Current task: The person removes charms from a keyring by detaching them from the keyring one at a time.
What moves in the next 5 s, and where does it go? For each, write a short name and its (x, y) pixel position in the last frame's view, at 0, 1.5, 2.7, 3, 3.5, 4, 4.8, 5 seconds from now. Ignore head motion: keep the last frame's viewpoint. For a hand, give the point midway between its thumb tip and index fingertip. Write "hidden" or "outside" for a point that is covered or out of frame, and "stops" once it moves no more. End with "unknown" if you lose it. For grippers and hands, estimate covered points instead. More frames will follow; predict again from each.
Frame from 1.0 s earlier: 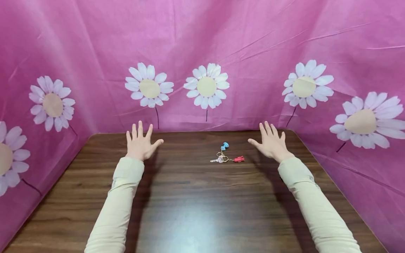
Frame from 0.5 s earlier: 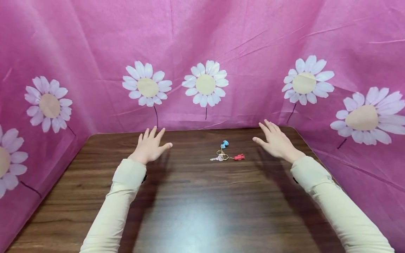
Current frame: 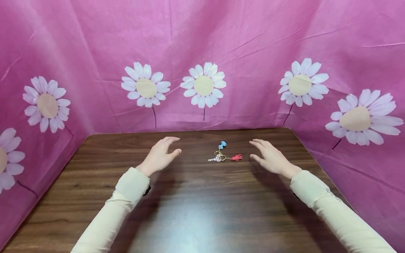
red charm: (237, 157) hidden hidden hidden hidden (233, 158) (227, 159) (226, 160)
left hand: (183, 145) (222, 160) (219, 159) (218, 156) (219, 155) (221, 159) stops
right hand: (256, 149) (228, 154) (236, 155) (233, 153) (232, 152) (229, 150) (224, 150) (223, 151)

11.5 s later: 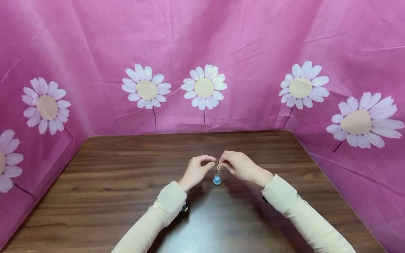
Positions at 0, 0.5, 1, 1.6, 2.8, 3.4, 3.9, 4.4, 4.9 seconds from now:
keyring with silver key and blue charm: (218, 173) (218, 172) (218, 170) (216, 164) (220, 168) (219, 166) (219, 164) (216, 161) (215, 167)
left hand: (219, 163) (223, 166) (222, 163) (219, 157) (224, 159) (223, 160) (222, 157) (219, 154) (220, 158)
right hand: (224, 166) (225, 165) (225, 164) (226, 159) (226, 159) (228, 161) (229, 159) (226, 156) (223, 159)

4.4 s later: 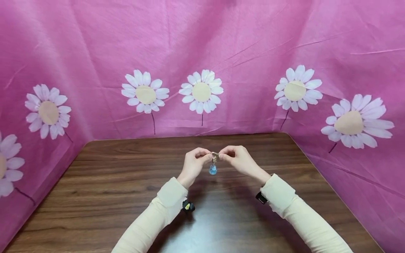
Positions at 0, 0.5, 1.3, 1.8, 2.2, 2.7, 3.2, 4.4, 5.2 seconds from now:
red charm: hidden hidden (223, 161) (224, 158) (222, 159) (220, 158) (220, 159) (217, 153) (219, 158)

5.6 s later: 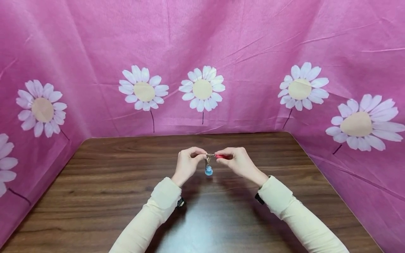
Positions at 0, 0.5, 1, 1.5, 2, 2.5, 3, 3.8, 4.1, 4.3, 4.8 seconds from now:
keyring with silver key and blue charm: (209, 164) (207, 162) (212, 163) (210, 163) (207, 163) (206, 162) (206, 162) (192, 155) (196, 161) (192, 160) (193, 165)
red charm: (220, 157) (220, 154) (218, 152) (221, 156) (217, 159) (215, 153) (215, 152) (229, 150) (223, 152) (224, 152) (219, 156)
left hand: (210, 155) (209, 154) (215, 155) (213, 155) (210, 154) (209, 153) (208, 152) (196, 147) (194, 150) (196, 153) (196, 158)
right hand: (220, 159) (220, 156) (218, 155) (222, 157) (220, 161) (219, 154) (215, 154) (231, 151) (229, 152) (229, 152) (225, 156)

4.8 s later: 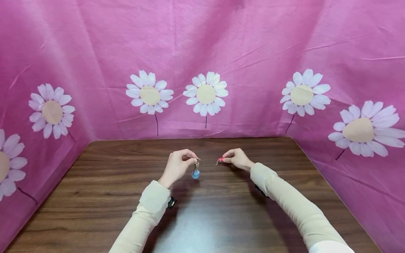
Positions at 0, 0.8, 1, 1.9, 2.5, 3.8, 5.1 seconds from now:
keyring with silver key and blue charm: (197, 167) (198, 170) (197, 167) (204, 167) (208, 168) (209, 161) (209, 164)
left hand: (200, 160) (200, 161) (200, 161) (206, 159) (212, 159) stops
right hand: (228, 160) (229, 159) (229, 157) (219, 159) (211, 168) (218, 164) (216, 165)

